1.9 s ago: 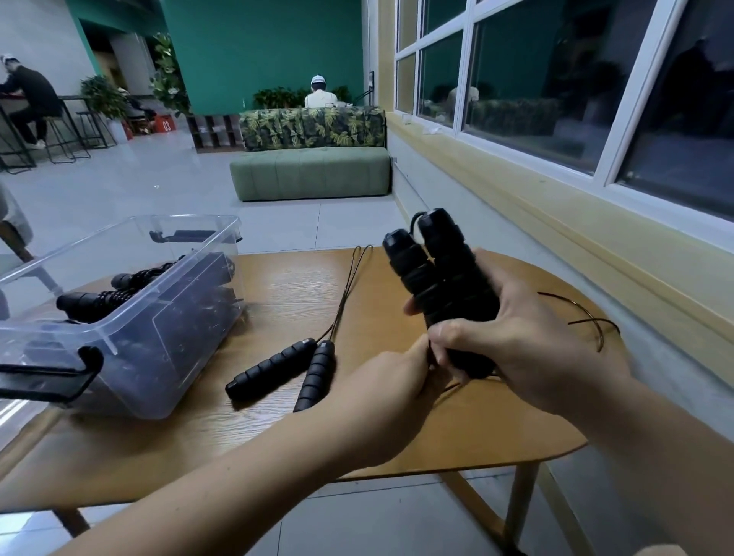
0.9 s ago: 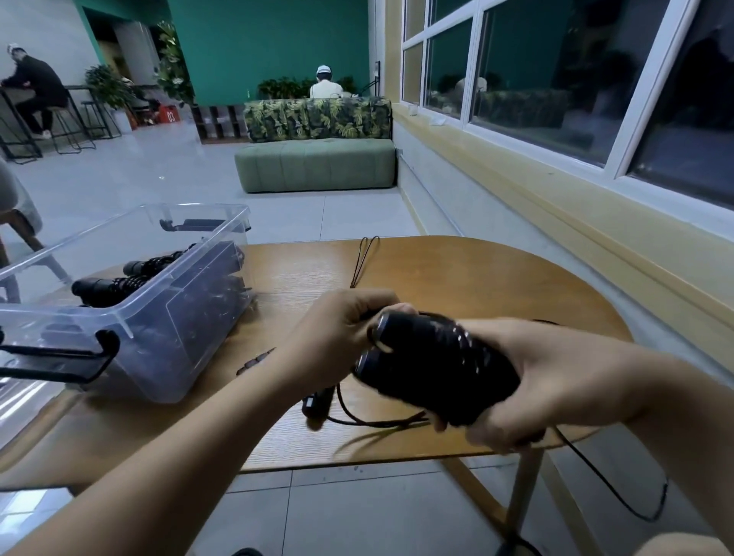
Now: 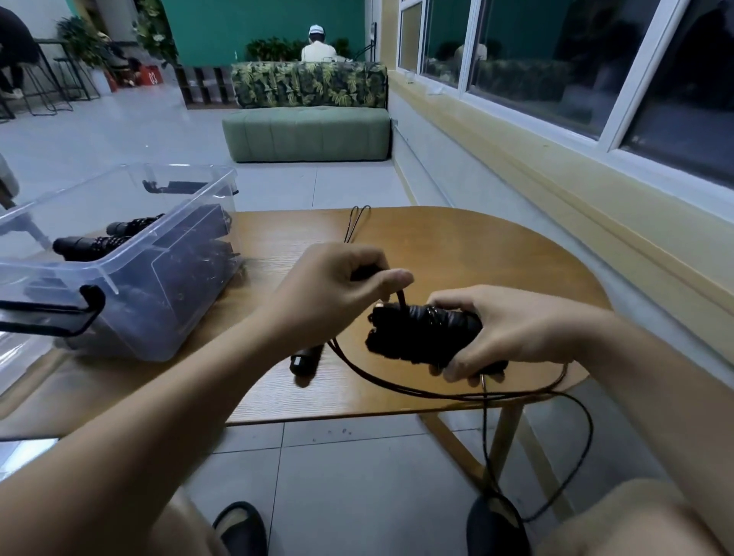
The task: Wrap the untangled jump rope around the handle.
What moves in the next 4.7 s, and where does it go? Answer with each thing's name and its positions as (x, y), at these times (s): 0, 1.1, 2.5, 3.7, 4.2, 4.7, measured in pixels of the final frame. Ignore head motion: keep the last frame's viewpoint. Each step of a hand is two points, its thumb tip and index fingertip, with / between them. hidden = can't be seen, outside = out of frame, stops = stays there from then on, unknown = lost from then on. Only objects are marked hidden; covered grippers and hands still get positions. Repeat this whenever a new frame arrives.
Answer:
black jump rope: (427, 335) (452, 299) (423, 321) (439, 282) (395, 357) (424, 249)
left hand: (409, 275)/(385, 298) (411, 285)/(397, 318) (411, 297)/(396, 304) (424, 325)/(412, 338) (404, 297)/(384, 307) (412, 303)/(409, 327)
right hand: (450, 375)/(430, 337) (455, 328)/(453, 282) (439, 346)/(422, 303) (449, 310)/(457, 274) (441, 383)/(417, 330) (451, 278)/(452, 236)

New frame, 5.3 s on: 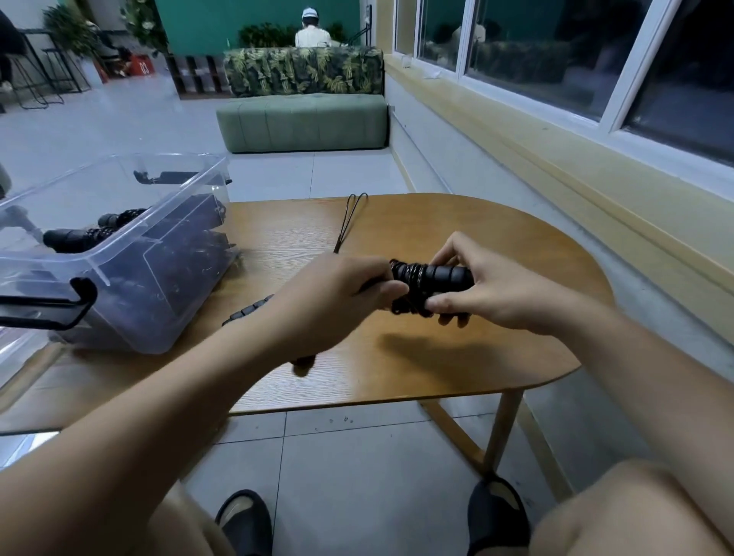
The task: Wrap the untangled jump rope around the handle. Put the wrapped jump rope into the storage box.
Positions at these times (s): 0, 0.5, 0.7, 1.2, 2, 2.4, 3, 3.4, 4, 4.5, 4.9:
black jump rope: (422, 289) (380, 316) (381, 280) (404, 221) (323, 231) (281, 213) (114, 99) (153, 174) (164, 192) (158, 177) (137, 180)
black jump rope: (255, 310) (255, 310) (255, 310) (255, 310) (255, 310) (255, 310) (255, 310) (255, 310) (255, 310) (255, 310) (271, 298)
left hand: (399, 286)/(385, 302) (374, 254)/(361, 278) (358, 284)/(350, 289) (400, 270)/(401, 276) (335, 199)/(342, 235) (295, 197)/(300, 210) (145, 143)/(122, 93) (131, 193)/(163, 167) (134, 198)/(177, 158) (148, 177)/(183, 148) (263, 225)/(287, 201)
right hand: (434, 302)/(441, 273) (419, 328)/(406, 287) (423, 297)/(408, 254) (431, 240)/(435, 210) (361, 269)/(348, 227) (324, 271)/(307, 224) (206, 191)/(184, 156) (174, 216)/(161, 181) (197, 227)/(167, 184) (281, 265)/(275, 254) (281, 309)/(318, 315)

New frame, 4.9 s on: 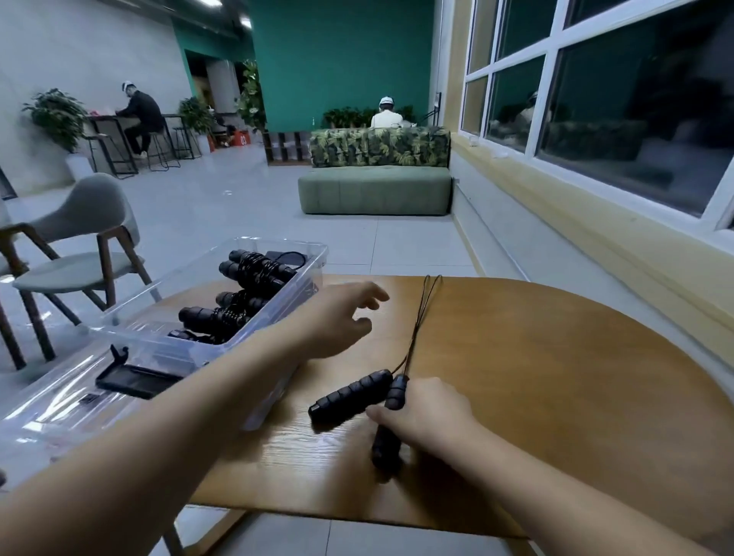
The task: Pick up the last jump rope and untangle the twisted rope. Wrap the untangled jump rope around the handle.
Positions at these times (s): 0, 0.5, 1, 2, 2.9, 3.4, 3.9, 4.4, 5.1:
black jump rope: (374, 409) (400, 404) (447, 389) (463, 381) (493, 336) (473, 428) (480, 407) (525, 349) (488, 454)
left hand: (360, 322)/(383, 300) (384, 393)/(376, 380) (439, 366)/(430, 364) (400, 307)/(421, 347) (480, 395)/(474, 407) (479, 416)/(452, 411) (452, 399)/(448, 411) (512, 420)/(492, 428) (483, 389)/(457, 396)
right hand: (369, 406)/(403, 417) (420, 388)/(435, 404) (463, 361)/(461, 377) (470, 422)/(446, 392) (499, 384)/(501, 330) (507, 470)/(488, 437) (522, 480)/(487, 427) (535, 393)/(555, 358) (542, 512)/(516, 455)

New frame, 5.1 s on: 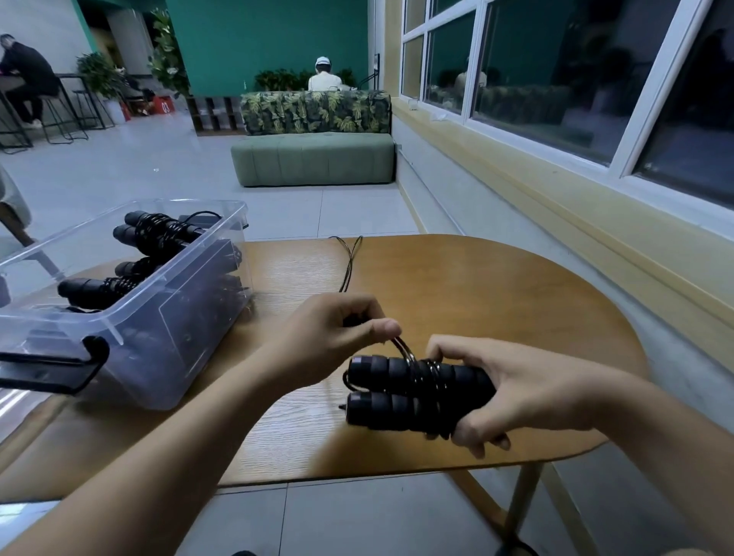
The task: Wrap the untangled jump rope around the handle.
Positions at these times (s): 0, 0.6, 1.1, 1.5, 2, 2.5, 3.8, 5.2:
black jump rope: (420, 395) (462, 273) (425, 381) (431, 363) (456, 282) (432, 389) (445, 342) (447, 293)
left hand: (402, 326)/(381, 339) (432, 353)/(423, 367) (404, 332)/(388, 347) (386, 333)/(369, 361) (433, 353)/(420, 370) (419, 359)/(393, 363) (420, 352)/(390, 361) (416, 359)/(405, 369)
right hand: (461, 436)/(436, 387) (466, 316)/(470, 280) (458, 416)/(440, 377) (470, 411)/(437, 366) (465, 325)/(464, 292) (465, 419)/(443, 384) (467, 376)/(455, 345) (453, 329)/(457, 301)

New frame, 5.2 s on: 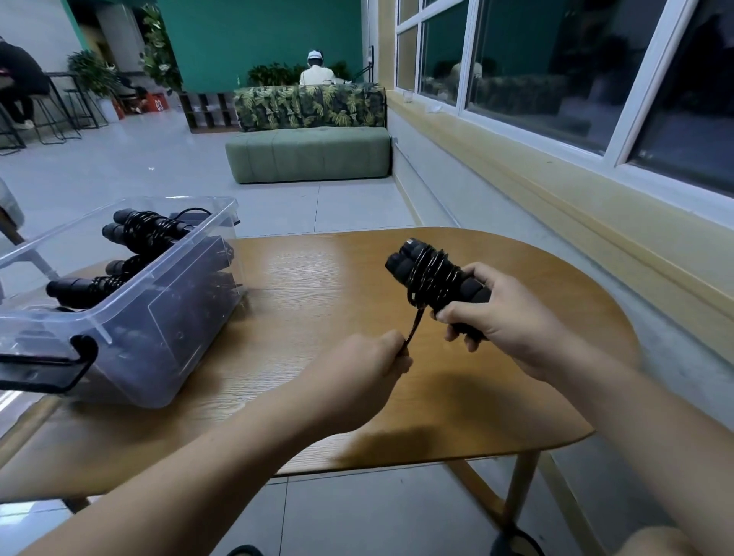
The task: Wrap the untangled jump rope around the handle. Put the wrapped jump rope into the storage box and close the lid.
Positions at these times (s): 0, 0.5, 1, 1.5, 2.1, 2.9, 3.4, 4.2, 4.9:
black jump rope: (438, 284) (400, 382) (396, 378) (409, 268) (371, 274) (44, 200) (92, 244) (141, 257) (155, 238)
clear plastic storage box: (116, 302) (116, 302) (116, 302) (116, 302) (116, 302) (116, 302) (116, 302) (116, 302) (139, 299)
left hand: (408, 352)/(398, 361) (397, 368)/(388, 361) (388, 327)/(390, 327) (396, 318)/(405, 296) (352, 281)/(352, 275) (62, 218)/(59, 176) (90, 230)/(129, 221) (148, 228)/(178, 230) (153, 225)/(161, 199)
right hand: (445, 321)/(449, 293) (435, 406)/(410, 376) (437, 411)/(399, 371) (420, 317)/(409, 285) (370, 322)/(385, 294) (318, 359)/(314, 334) (315, 363)/(306, 346) (148, 273)/(155, 220) (131, 291)/(180, 277)

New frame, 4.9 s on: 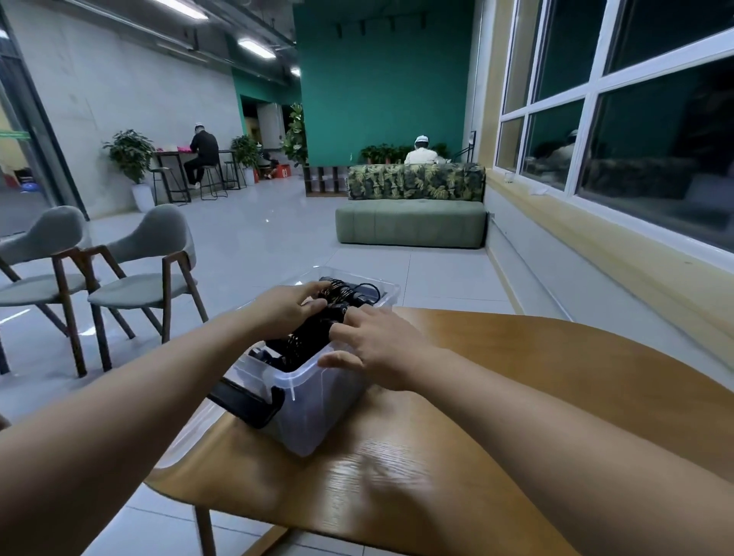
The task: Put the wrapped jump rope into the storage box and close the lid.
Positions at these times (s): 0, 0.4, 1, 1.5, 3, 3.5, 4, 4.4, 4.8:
black jump rope: (327, 312) (456, 315) (456, 315) (456, 315) (456, 315) (456, 315) hidden hidden hidden
clear plastic storage box: (314, 361) (353, 356) (454, 352) (452, 352) (450, 364) stops
clear plastic lid with black handle: (189, 433) (189, 433) (189, 433) (184, 391) (611, 228) (516, 274) (478, 301) stops
left hand: (325, 300)/(330, 280) (309, 305)/(307, 294) (270, 386)/(259, 374) (217, 404)/(218, 407) (409, 208)/(381, 187) (382, 252)/(381, 276) (377, 288)/(366, 306) (366, 284)/(358, 303) (378, 287)/(365, 313)
right hand: (320, 358)/(343, 347) (325, 354)/(360, 341) (386, 335)/(420, 333) (407, 344)/(426, 334) (641, 208)/(633, 235) (581, 243)/(608, 253) (541, 294)/(568, 308) (539, 293)/(556, 317) (533, 294)/(544, 322)

